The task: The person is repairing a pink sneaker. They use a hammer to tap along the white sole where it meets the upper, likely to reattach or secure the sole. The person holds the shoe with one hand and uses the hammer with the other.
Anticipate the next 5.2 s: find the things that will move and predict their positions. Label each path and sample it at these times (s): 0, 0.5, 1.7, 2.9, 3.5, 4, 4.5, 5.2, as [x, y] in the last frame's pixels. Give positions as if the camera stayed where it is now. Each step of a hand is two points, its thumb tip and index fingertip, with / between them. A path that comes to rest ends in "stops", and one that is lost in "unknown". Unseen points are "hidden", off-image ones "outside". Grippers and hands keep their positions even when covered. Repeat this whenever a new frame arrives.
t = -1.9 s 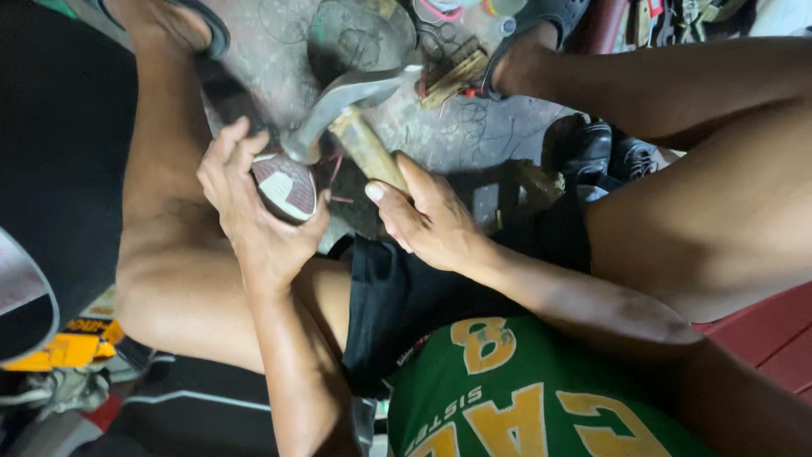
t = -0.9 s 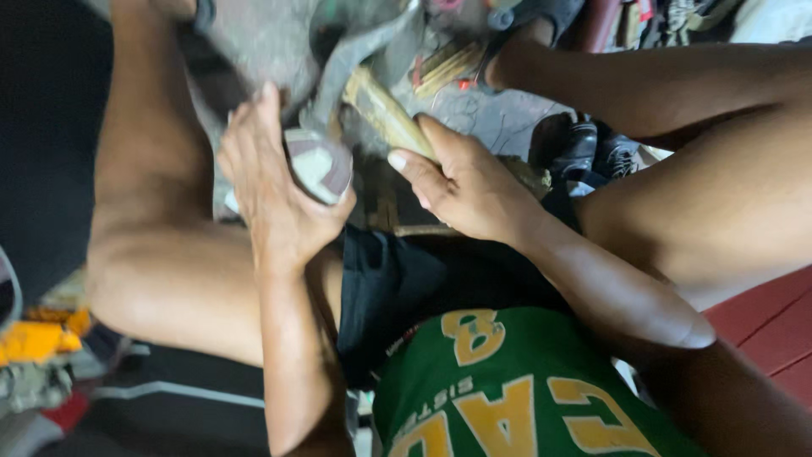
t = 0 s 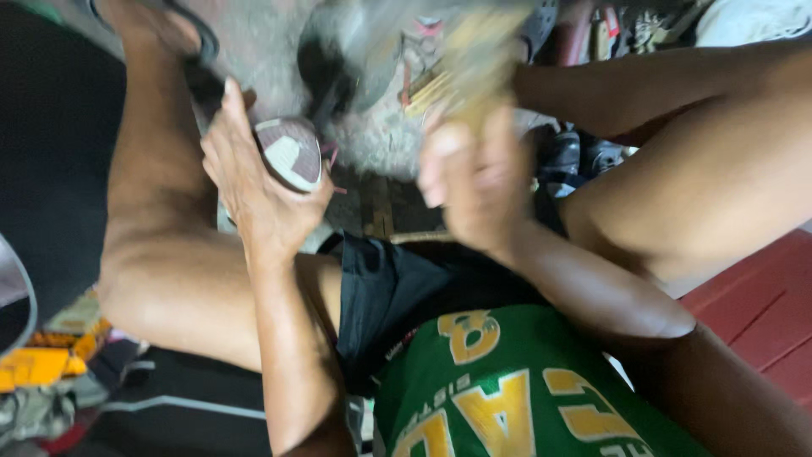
pink sneaker with white sole: [289, 156] [294, 161] [250, 123] [259, 123] [248, 123] [279, 72] [262, 53] [244, 61]
cobbler's hammer with wooden handle: [472, 63] [353, 115] hidden outside [241, 82] [386, 1] [424, 44] outside
left hand: [324, 160]/[228, 89] [324, 154]/[219, 84] [303, 121]/[180, 72] [316, 131]/[198, 82] [314, 111]/[148, 74] [322, 122]/[222, 99] [302, 136]/[201, 107] [290, 130]/[189, 111]
right hand: [430, 143]/[425, 129] [375, 157]/[389, 127] [439, 107]/[432, 69] [390, 119]/[392, 101] [291, 124]/[282, 90] [376, 102]/[393, 90] [396, 146]/[409, 103] [238, 68]/[243, 35]

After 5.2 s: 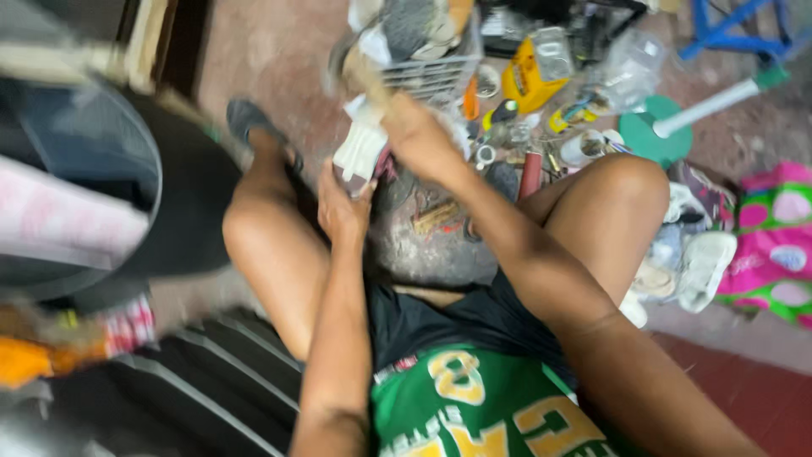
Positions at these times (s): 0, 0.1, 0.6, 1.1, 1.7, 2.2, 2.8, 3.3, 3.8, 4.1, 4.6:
pink sneaker with white sole: [364, 143] [371, 136] [379, 105] [433, 50] [455, 134] [464, 194] [455, 207] [446, 224] [438, 240] [434, 253] [427, 253]
cobbler's hammer with wooden handle: [368, 83] [428, 71] [502, 175] [501, 167] [593, 167] [514, 165] [509, 175] [573, 184] [528, 251] [530, 287] [504, 296]
left hand: [371, 186]/[324, 160] [372, 182]/[321, 156] [383, 137]/[336, 111] [437, 41]/[397, 16] [459, 87]/[445, 81] [519, 150]/[479, 118] [466, 238]/[448, 233] [461, 255]/[459, 247] [444, 259]/[443, 249] [441, 269]/[443, 263] [438, 271]/[438, 263]
right hand: [385, 118]/[389, 111] [418, 114]/[418, 118] [491, 209]/[491, 214] [491, 201]/[491, 203] [541, 200]/[551, 200] [487, 209]/[480, 187] [481, 222]/[475, 209] [540, 214]/[534, 182] [511, 271]/[520, 249] [506, 283]/[527, 263] [473, 304]/[480, 281]

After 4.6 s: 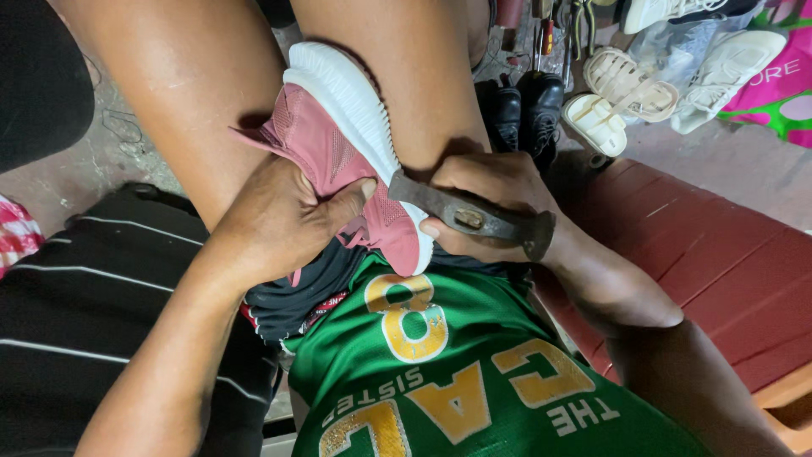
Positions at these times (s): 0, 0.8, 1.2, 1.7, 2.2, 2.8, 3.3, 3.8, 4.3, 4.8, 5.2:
pink sneaker with white sole: [348, 155] [333, 165] [329, 170] [327, 165] [251, 62] outside [37, 94] [14, 83] outside outside outside
cobbler's hammer with wooden handle: [475, 218] [447, 183] [555, 107] [538, 126] [672, 112] [409, 126] [320, 92] [324, 117] [315, 130] [227, 187] [270, 154]
left hand: [368, 191]/[369, 169] [352, 200]/[316, 241] [344, 191]/[325, 227] [325, 185]/[328, 178] [241, 81]/[269, 95] outside/[36, 100] outside outside outside outside outside
right hand: [427, 231]/[439, 195] [397, 203]/[412, 169] [530, 112]/[526, 103] [536, 106]/[531, 108] [731, 82]/[707, 74] [424, 48]/[411, 44] [309, 101]/[301, 89] [317, 103]/[294, 94] [332, 138]/[312, 129] [251, 184]/[220, 163] [320, 135]/[311, 116]

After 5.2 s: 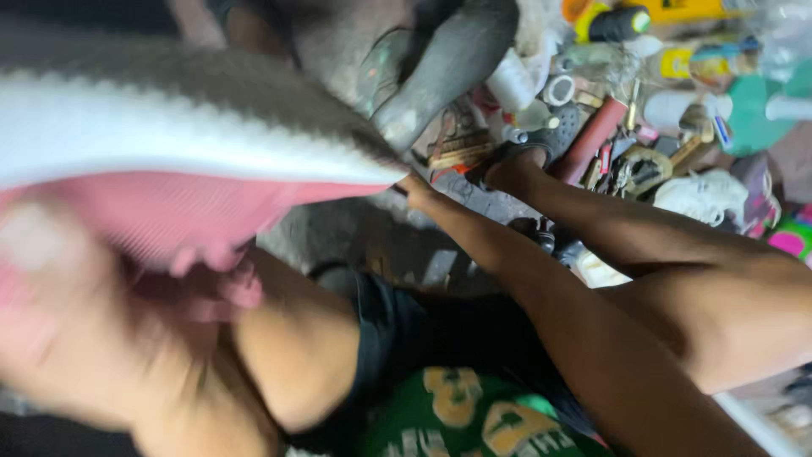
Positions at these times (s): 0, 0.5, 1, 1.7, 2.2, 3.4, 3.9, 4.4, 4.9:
pink sneaker with white sole: [178, 152] [239, 157] [463, 381] [494, 335] [470, 310] [475, 312] [488, 324] [497, 323] [498, 321]
cobbler's hammer with wooden handle: [337, 213] [408, 189] [722, 440] [536, 380] [540, 352] [571, 349] [570, 382] [577, 354] [581, 374]
left hand: [71, 165]/[103, 160] [270, 197]/[273, 138] [467, 389]/[460, 358] [506, 368]/[493, 330] [481, 357]/[459, 344] [485, 341]/[464, 338] [502, 349]/[481, 339] [512, 346]/[492, 323] [506, 346]/[489, 323]
right hand: [362, 190]/[356, 168] [417, 221]/[426, 214] [646, 425]/[648, 400] [503, 368]/[538, 361] [504, 353]/[523, 344] [524, 350]/[559, 342] [527, 374]/[564, 354] [533, 343]/[562, 337] [538, 360]/[573, 350]

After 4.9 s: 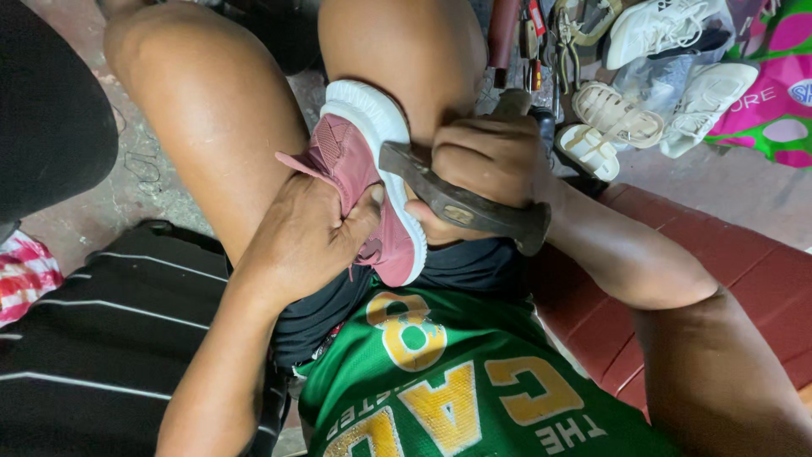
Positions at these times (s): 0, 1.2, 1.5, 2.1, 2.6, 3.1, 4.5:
pink sneaker with white sole: [365, 175] [373, 154] [362, 132] [398, 114] [398, 108] [376, 81] [357, 136]
cobbler's hammer with wooden handle: [467, 206] [541, 222] [544, 236] [514, 213] [531, 172] [554, 220] [500, 238]
left hand: [376, 198]/[367, 184] [395, 195]/[386, 184] [337, 142]/[364, 160] [405, 148]/[406, 145] [403, 143]/[398, 151] [409, 151]/[389, 145] [412, 191]/[375, 205]
right hand: [416, 204]/[439, 176] [479, 220]/[508, 199] [482, 232]/[516, 209] [458, 198]/[501, 180] [466, 184]/[500, 174] [491, 205]/[525, 193] [452, 222]/[492, 204]

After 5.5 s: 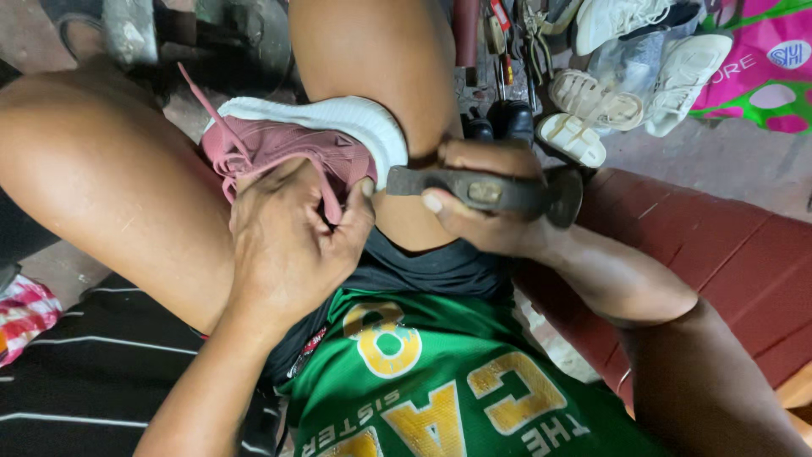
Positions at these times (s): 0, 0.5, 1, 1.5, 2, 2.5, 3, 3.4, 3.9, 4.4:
pink sneaker with white sole: [308, 147] [285, 112] [282, 117] [288, 125] [289, 133] [280, 132] [256, 133] [264, 145] [253, 142] [234, 143]
cobbler's hammer with wooden handle: [485, 190] [489, 142] [478, 145] [525, 221] [499, 244] [501, 189] [475, 251] [453, 263] [467, 238] [457, 223]
left hand: [365, 186]/[333, 196] [389, 203]/[361, 196] [401, 200]/[373, 200] [387, 204]/[356, 209] [410, 216]/[370, 214] [394, 207]/[352, 222] [381, 227]/[346, 244] [374, 230]/[352, 231] [378, 238]/[339, 245] [373, 228]/[334, 250]
right hand: [428, 202]/[451, 189] [399, 199]/[443, 111] [405, 180]/[438, 104] [470, 226]/[492, 210] [446, 234]/[486, 213] [447, 197]/[468, 190] [429, 256]/[458, 231] [409, 256]/[436, 237] [424, 243]/[450, 221] [404, 224]/[435, 213]

